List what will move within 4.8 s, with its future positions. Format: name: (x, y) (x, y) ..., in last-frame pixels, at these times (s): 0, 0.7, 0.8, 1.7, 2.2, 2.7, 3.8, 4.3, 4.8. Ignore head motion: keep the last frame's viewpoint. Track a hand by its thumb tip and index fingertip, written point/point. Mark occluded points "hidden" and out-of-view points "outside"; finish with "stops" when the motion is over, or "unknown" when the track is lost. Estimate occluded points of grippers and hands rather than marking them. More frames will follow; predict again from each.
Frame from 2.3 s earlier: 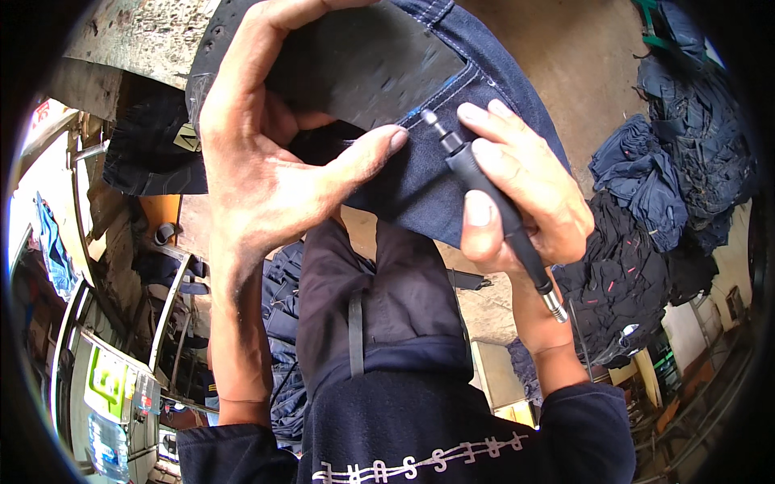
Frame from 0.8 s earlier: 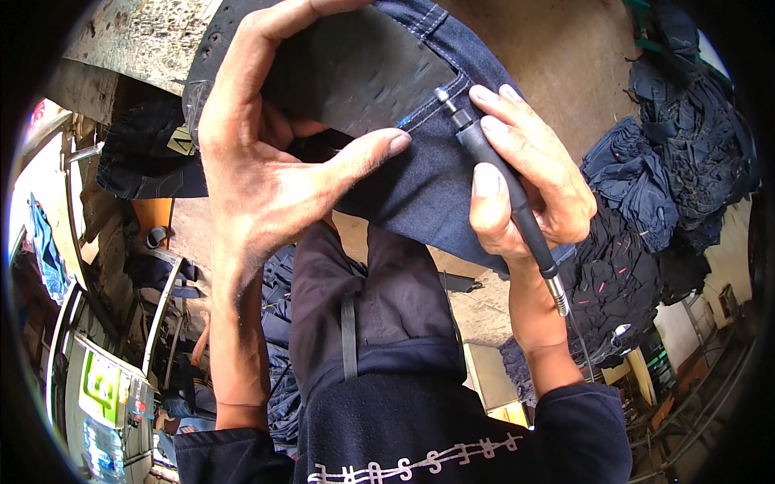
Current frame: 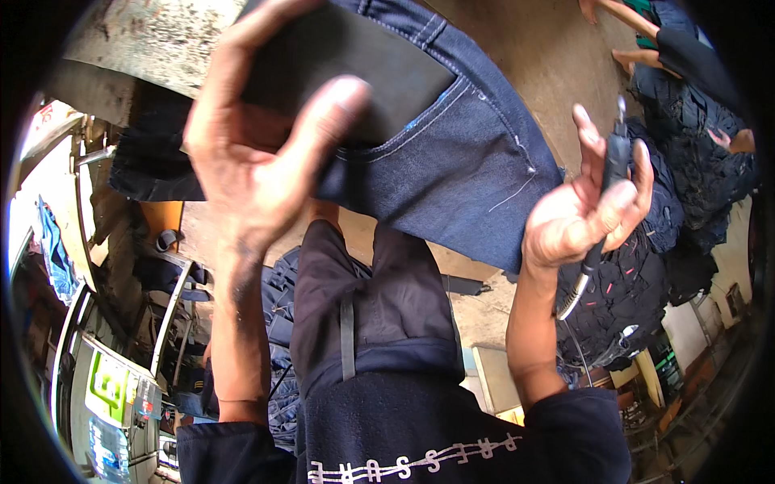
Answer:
black rotary grinder handpiece: (609, 194) (560, 246) (566, 246) (584, 187) (538, 238) (514, 271) (535, 256) (520, 280) (537, 249)
dark blue denim shorts: (454, 163) (442, 145) (454, 148) (302, 59) (324, 69) (306, 86) (320, 96) (303, 103) (311, 90)
left hand: (330, 81)/outside (289, 117)/(239, 57) (341, 146)/(283, 83) (501, 170)/(515, 113) (522, 79)/(519, 57) (526, 75)/(520, 58) (536, 82)/(531, 63) stops
right hand: (623, 198)/(620, 142) (543, 214)/(575, 211) (543, 214)/(583, 211) (584, 133)/(573, 109) (512, 217)/(517, 196) (493, 256)/(486, 238) (510, 232)/(512, 218) (496, 264)/(491, 248) (513, 226)/(515, 209)

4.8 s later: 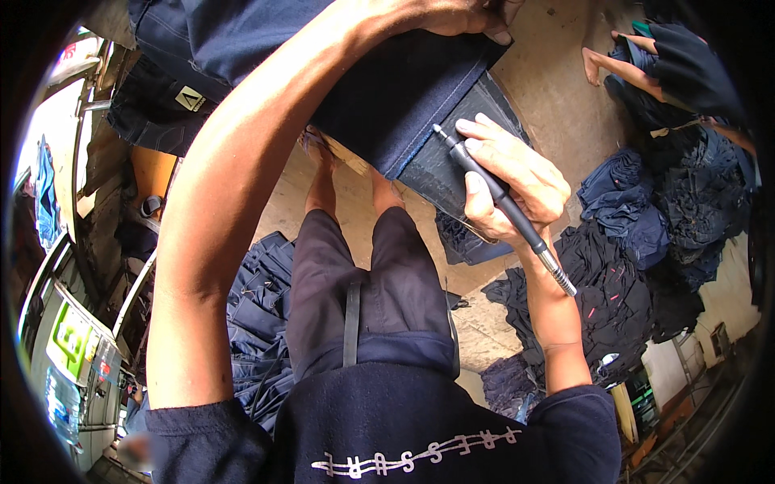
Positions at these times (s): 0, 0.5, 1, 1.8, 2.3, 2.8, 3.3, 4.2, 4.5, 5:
black rotary grinder handpiece: (499, 196) (564, 150) (536, 112) (467, 235) (460, 238) (468, 235) (476, 231) (491, 213) (498, 207) (503, 208)
dark blue denim shorts: (285, 27) (267, 35) (318, 47) (338, 71) (338, 88) (342, 89) (341, 80) stops
left hand: (497, 35)/(491, 16) (501, 31)/(493, 16) (381, 158)/(374, 118) (363, 180)/(358, 156) (363, 183)/(356, 156) (363, 181)/(356, 155) (362, 182)/(355, 157) (360, 180)/(355, 159) stops
right hand: (472, 170)/(472, 145) (505, 85)/(557, 66) (464, 69)/(502, 48) (435, 197)/(441, 172) (434, 208)/(431, 188) (441, 203)/(441, 176) (453, 196)/(450, 168) (475, 175)/(475, 149) (481, 166)/(486, 141) (485, 166)/(493, 141)

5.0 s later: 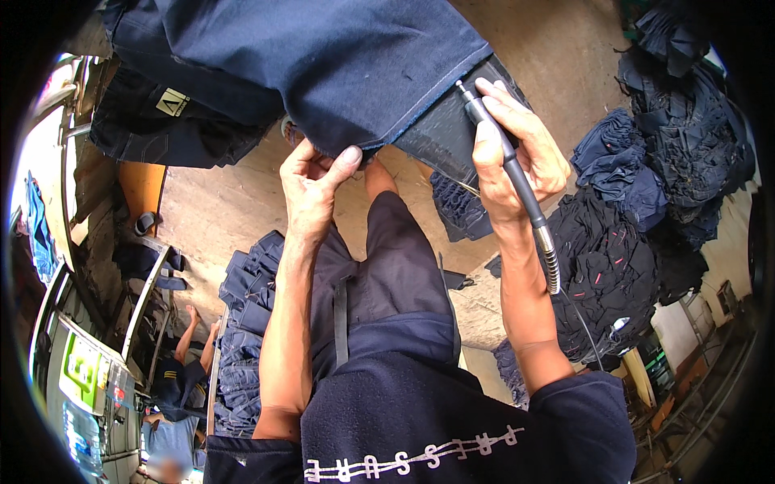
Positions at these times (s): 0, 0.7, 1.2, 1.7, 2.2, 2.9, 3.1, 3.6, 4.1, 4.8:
black rotary grinder handpiece: (510, 163) (503, 167) (488, 185) (477, 184) (514, 84) (547, 113) (567, 174) (579, 139) (425, 58) outside
dark blue denim shorts: (327, 51) (326, 55) (326, 57) (312, 26) outside (320, 30) (405, 69) (433, 62) (375, 30) (394, 64)
left hand: (354, 152)/(348, 136) (359, 154)/(350, 132) (358, 152)/(348, 127) (362, 152)/(353, 133) (168, 22)/(140, 15) (170, 12)/(151, 7) (211, 38)/(199, 16) outside outside unknown
right hand: (485, 122)/(491, 97) (481, 129)/(478, 103) (459, 152)/(453, 125) (454, 153)/(450, 127) (461, 39)/(490, 26) (507, 89)/(519, 81) (554, 153)/(560, 148) (552, 90)/(584, 80) (352, 50)/(416, 16) (290, 1)/outside

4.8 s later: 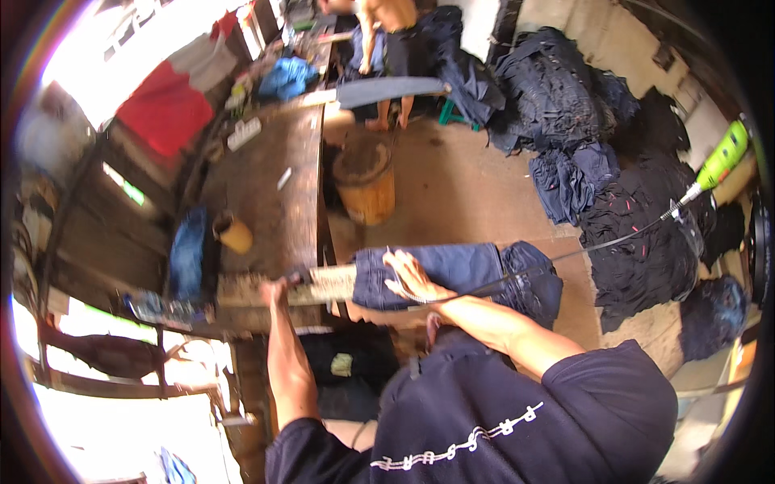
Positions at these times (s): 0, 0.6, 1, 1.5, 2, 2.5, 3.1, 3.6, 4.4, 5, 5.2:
black rotary grinder handpiece: (397, 273) (404, 275) (400, 269) (438, 258) (412, 251) (435, 273) (434, 283) stops
dark blue denim shorts: (436, 271) (441, 266) (436, 265) (421, 276) (427, 275) (426, 270) (412, 268) stops
flat black rectangular pad: (295, 278) (380, 289) (365, 272) (378, 277) (382, 273) (390, 282) (390, 285) stops
left hand: (294, 274)/(277, 282) (367, 284)/(352, 283) (357, 281)/(343, 287) (375, 281)/(355, 282) (377, 279)/(359, 273) (391, 290)/(380, 282) (412, 297)/(385, 280) stops
right hand: (395, 278)/(387, 259) (392, 268)/(391, 260) (385, 267)/(386, 263) (416, 268)/(418, 256) (391, 261)/(389, 252) (418, 284)/(417, 273) (429, 284)/(418, 278) stops

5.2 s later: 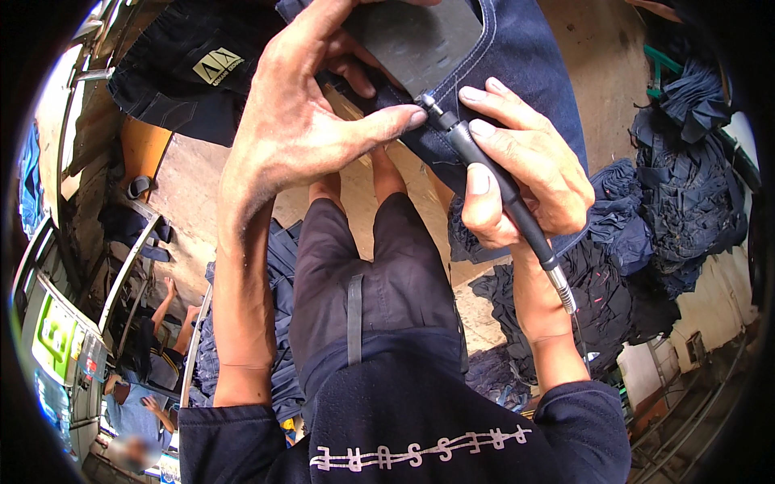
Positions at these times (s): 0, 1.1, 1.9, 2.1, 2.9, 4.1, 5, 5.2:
black rotary grinder handpiece: (499, 186) (531, 159) (529, 159) (529, 161) (560, 132) (549, 124) (638, 178) (604, 225)
dark blue denim shorts: (521, 70) (518, 52) (519, 56) (518, 55) (510, 49) hidden (512, 91) (488, 91)
flat black rectangular pad: (420, 40) (410, 27) (412, 31) (412, 31) (415, 4) hidden outside hidden
left hand: (420, 117)/(410, 2) (444, 113)/outside (446, 115)/outside (444, 113)/outside (467, 75)/outside unknown
right hand: (486, 157)/(484, 116) (508, 129)/(510, 90) (507, 132)/(507, 91) (507, 134)/(507, 92) (534, 100)/(534, 61) (530, 104)/(527, 60) (627, 185)/(631, 136) (619, 229)/(621, 178)

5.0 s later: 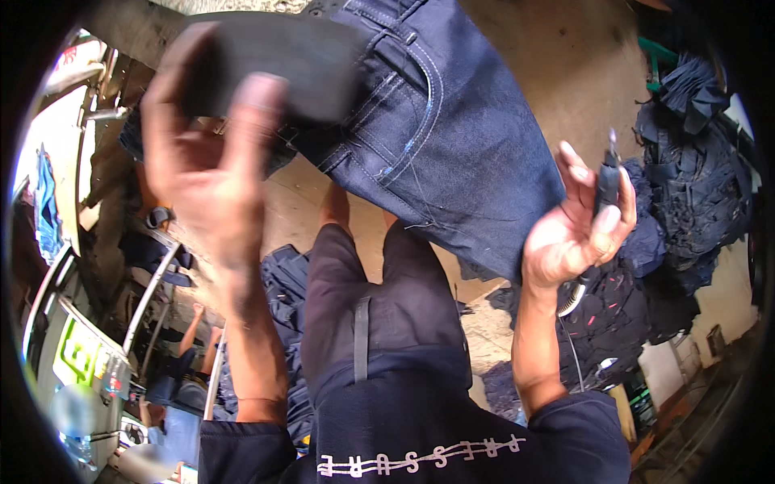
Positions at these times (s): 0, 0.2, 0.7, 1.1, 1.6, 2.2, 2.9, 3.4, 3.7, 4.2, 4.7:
black rotary grinder handpiece: (604, 200) (576, 245) (526, 260) (485, 253) (540, 251) (529, 281) (528, 279) (533, 277) (535, 275) (545, 276) (527, 281)
dark blue denim shorts: (466, 139) (447, 140) (458, 138) (446, 98) (397, 76) (421, 130) (423, 139) (422, 142) (421, 140) (412, 128) (410, 123)
flat black rectangular pad: (276, 67) (133, 8) hidden hidden hidden hidden hidden hidden hidden hidden hidden
right hand: (592, 208)/(598, 157) (591, 249)/(594, 197) (485, 224)/(534, 214) (444, 218)/(477, 201) (533, 226)/(537, 190) (515, 258)/(516, 247) (512, 259)/(516, 248) (520, 255)/(523, 236) (521, 249)/(527, 235) (534, 255)/(540, 234) (510, 261)/(512, 247)

